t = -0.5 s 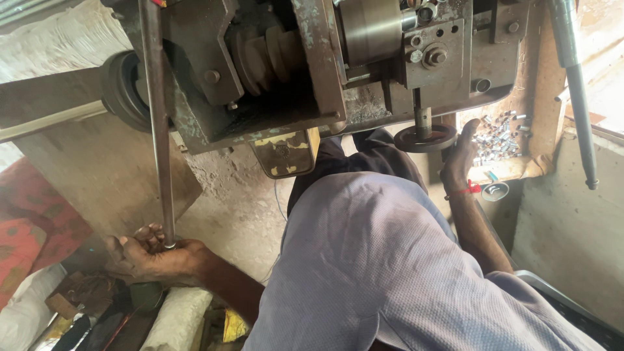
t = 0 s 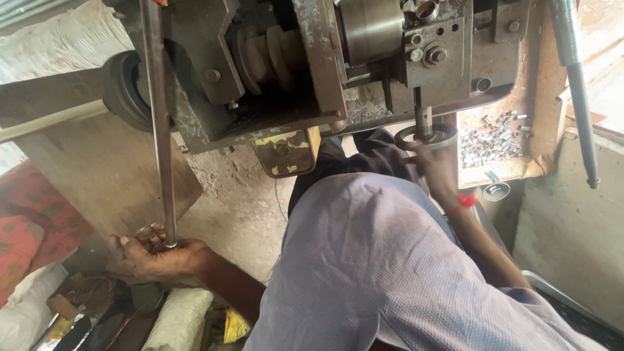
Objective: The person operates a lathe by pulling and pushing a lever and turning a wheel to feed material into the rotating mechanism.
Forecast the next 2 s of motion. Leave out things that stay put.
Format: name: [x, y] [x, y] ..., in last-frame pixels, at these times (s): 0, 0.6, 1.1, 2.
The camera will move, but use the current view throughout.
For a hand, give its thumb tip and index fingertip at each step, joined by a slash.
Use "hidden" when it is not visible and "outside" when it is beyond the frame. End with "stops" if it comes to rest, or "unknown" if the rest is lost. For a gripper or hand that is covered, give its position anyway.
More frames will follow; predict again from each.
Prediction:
left hand: [124, 244]/[113, 233] [144, 248]/[131, 241] [115, 244]/[122, 231] [117, 245]/[116, 233]
right hand: [417, 147]/[410, 148] [405, 140]/[405, 135] [436, 150]/[427, 147] [479, 122]/[442, 131]

